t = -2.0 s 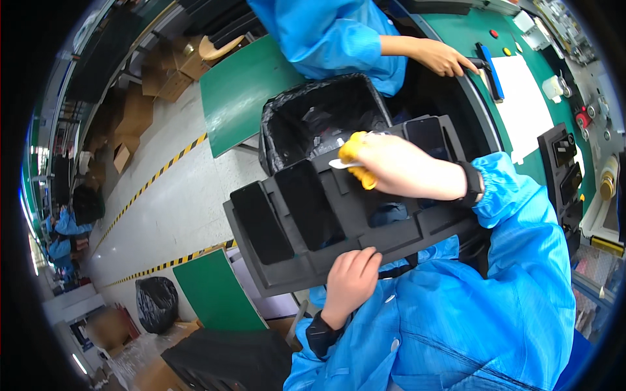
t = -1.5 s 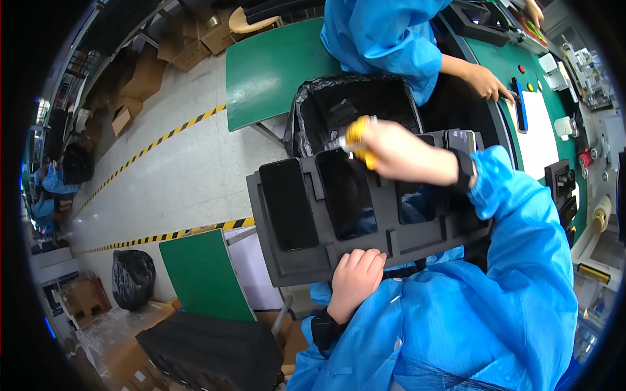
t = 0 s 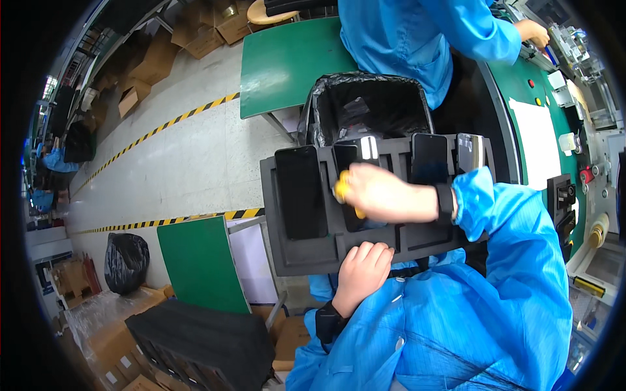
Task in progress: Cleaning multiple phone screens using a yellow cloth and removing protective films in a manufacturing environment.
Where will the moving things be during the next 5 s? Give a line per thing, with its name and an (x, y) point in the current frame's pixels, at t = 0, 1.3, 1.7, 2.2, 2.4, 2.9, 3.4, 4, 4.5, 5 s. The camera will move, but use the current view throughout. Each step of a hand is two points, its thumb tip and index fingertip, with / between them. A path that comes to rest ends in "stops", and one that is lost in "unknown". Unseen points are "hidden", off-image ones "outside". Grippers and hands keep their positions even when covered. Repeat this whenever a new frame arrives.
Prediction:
small white wiping cloth: (337, 193) (296, 155) (287, 192) (290, 234) (267, 127) (332, 112) (485, 198) (515, 282) (504, 327) (549, 299)
black foam tray of screens: (377, 205) (376, 206) (375, 203) (377, 201) (370, 200) (368, 202) (385, 199) (473, 224) (524, 258) (537, 240)
left hand: (389, 259)/(389, 253) (380, 260)/(375, 258) (380, 261)/(377, 259) (382, 261)/(378, 259) (383, 261)/(378, 259) (379, 260)/(376, 257) (275, 254)/(258, 229) (340, 223)/(343, 176) (508, 183)/(520, 173) (514, 193)/(521, 188)
right hand: (356, 199)/(350, 191) (316, 163)/(305, 153) (309, 195)/(301, 189) (303, 231)/(301, 224) (286, 145)/(278, 140) (350, 116)/(338, 105) (495, 194)/(487, 183) (517, 285)/(519, 277) (506, 329)/(508, 325) (553, 302)/(556, 296)

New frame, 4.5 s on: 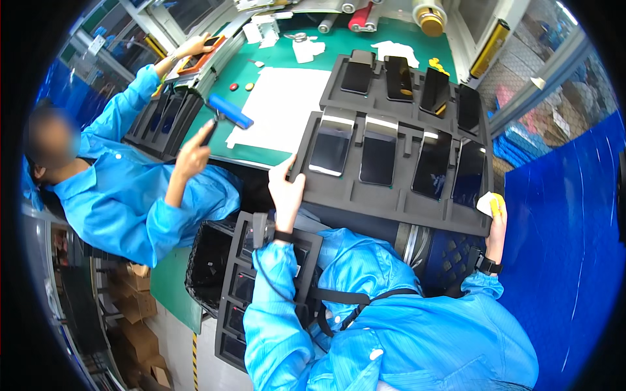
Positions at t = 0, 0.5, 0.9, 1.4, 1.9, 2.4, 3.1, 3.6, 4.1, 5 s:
small white wiping cloth: (486, 203) (472, 143) (322, 29) (303, 41) (314, 106) (285, 253) (273, 241) (267, 320) (264, 327) hidden
black foam tray of screens: (401, 168) (361, 165) stops
black foam tray of screens: (259, 288) (259, 288) (259, 288) (259, 288) (259, 288) (259, 288) (259, 288) (259, 288) (259, 288) (273, 302)
black phone screen: hidden (267, 252) (267, 252) (267, 252) (267, 252) (271, 250) (265, 243) (260, 240) stops
black phone screen: hidden hidden (258, 296) (258, 296) (258, 296) (258, 294) (260, 283) (243, 286) stops
left hand: (299, 177)/(294, 158) (293, 193)/(289, 185) (264, 281)/(259, 275) (286, 293)/(278, 288) (291, 291)/(286, 286) (273, 288)/(249, 289) (262, 286)/(254, 285) (253, 338)/(235, 347) (253, 341)/(231, 354) (265, 350)/(255, 348)
right hand: (491, 202)/(488, 196) (479, 137)/(474, 127) (323, 27)/(324, 24) (314, 42)/(306, 37) (311, 96)/(306, 94) (289, 249)/(283, 247) (272, 236)/(268, 236) (265, 312)/(261, 312) (259, 321)/(256, 318) (216, 325)/(219, 317)

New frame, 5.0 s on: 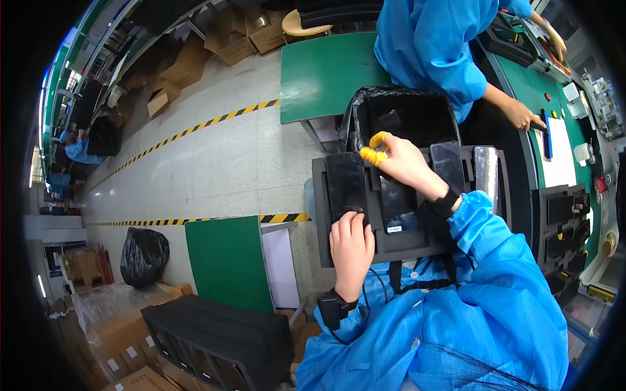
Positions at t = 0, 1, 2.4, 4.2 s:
left hand: (369, 228)/(363, 215) (416, 236)/(414, 217) (455, 231)/(456, 215) (460, 253)/(467, 241)
right hand: (370, 154)/(376, 152) (409, 162)/(415, 156) (460, 191)/(460, 185) (483, 185)/(482, 176)

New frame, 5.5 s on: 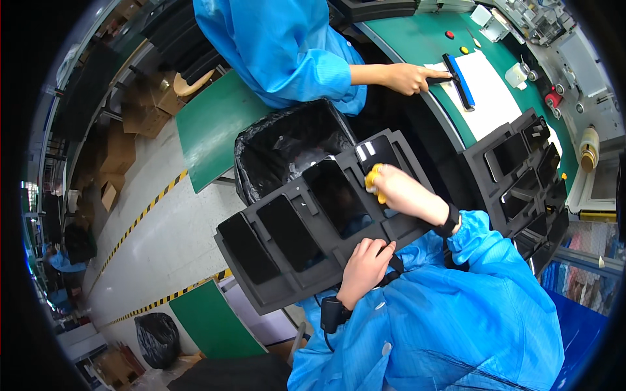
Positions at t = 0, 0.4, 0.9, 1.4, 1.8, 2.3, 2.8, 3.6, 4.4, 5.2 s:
small white wiping cloth: (370, 185) (375, 194) (395, 180) (362, 202) (328, 167) (319, 189) (302, 224) (285, 240) (261, 243) (223, 204)
black foam tray of screens: (323, 222) (326, 224) (323, 223) (325, 227) (320, 229) (321, 230) (321, 231) (325, 230) (320, 230) (315, 235)
left hand: (390, 257)/(394, 245) (391, 258)/(394, 245) (391, 256)/(395, 243) (382, 261)/(382, 246) (381, 262)/(379, 248) (382, 262)/(381, 249) (373, 269)/(369, 257) (367, 271)/(363, 263) (367, 272)/(364, 264) (356, 276)/(348, 266)
right hand: (382, 184)/(374, 177) (384, 192)/(377, 186) (404, 179)/(399, 170) (377, 207)/(367, 197) (344, 183)/(332, 177) (340, 196)/(326, 193) (320, 230)/(307, 226) (302, 242)/(289, 242) (282, 245)/(261, 243) (243, 215)/(230, 213)

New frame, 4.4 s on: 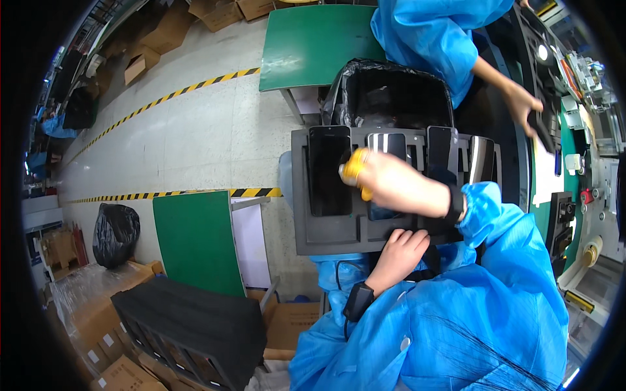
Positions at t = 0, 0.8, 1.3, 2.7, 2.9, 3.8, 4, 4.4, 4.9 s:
small white wiping cloth: (345, 172) (323, 109) (316, 194) (322, 214) (316, 184) (331, 152) (333, 161) (355, 114) (341, 97)
black foam tray of screens: (396, 191) (394, 193) (401, 188) (396, 188) (393, 189) (390, 188) (391, 187) (390, 187) (384, 187)
left hand: (422, 250)/(425, 241) (410, 250)/(410, 237) (410, 249)/(411, 236) (410, 249)/(408, 238) stops
right hand: (367, 185)/(348, 172) (339, 133)/(328, 122) (336, 193)/(324, 185) (334, 204)/(326, 197) (340, 190)/(327, 183) (349, 171)/(335, 158) (348, 170)/(333, 159) (365, 134)/(356, 124) (354, 103)/(350, 91)

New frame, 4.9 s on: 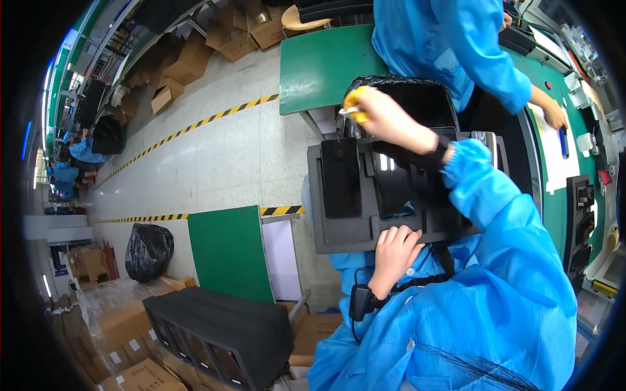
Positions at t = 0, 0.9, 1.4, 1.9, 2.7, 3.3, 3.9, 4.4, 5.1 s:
small white wiping cloth: (348, 111) (528, 237) (524, 329) (545, 327) (595, 146) (598, 143) (479, 183) hidden hidden
black foam tray of screens: (403, 194) (436, 202) (521, 249) (536, 238) stops
black phone screen: hidden hidden hidden (471, 187) (471, 187) (471, 187) (471, 187) (472, 180) (474, 160)
black phone screen: hidden hidden hidden hidden (450, 179) (450, 179) (437, 182) (435, 182) (437, 163)
left hand: (422, 246)/(420, 235) (330, 222)/(330, 188) (528, 182)/(538, 171) (538, 172)/(541, 165) (428, 197)/(427, 192) (452, 196)/(452, 189) (434, 194)/(418, 170) (430, 181)/(411, 166) (433, 168)/(421, 150)
right hand: (360, 115)/(355, 105) (532, 244)/(532, 233) (524, 335)/(527, 330) (549, 331)/(552, 326) (596, 148)/(597, 143) (599, 147)/(599, 140) (486, 171)/(478, 169) (473, 175)/(486, 163) (478, 152)/(487, 143)

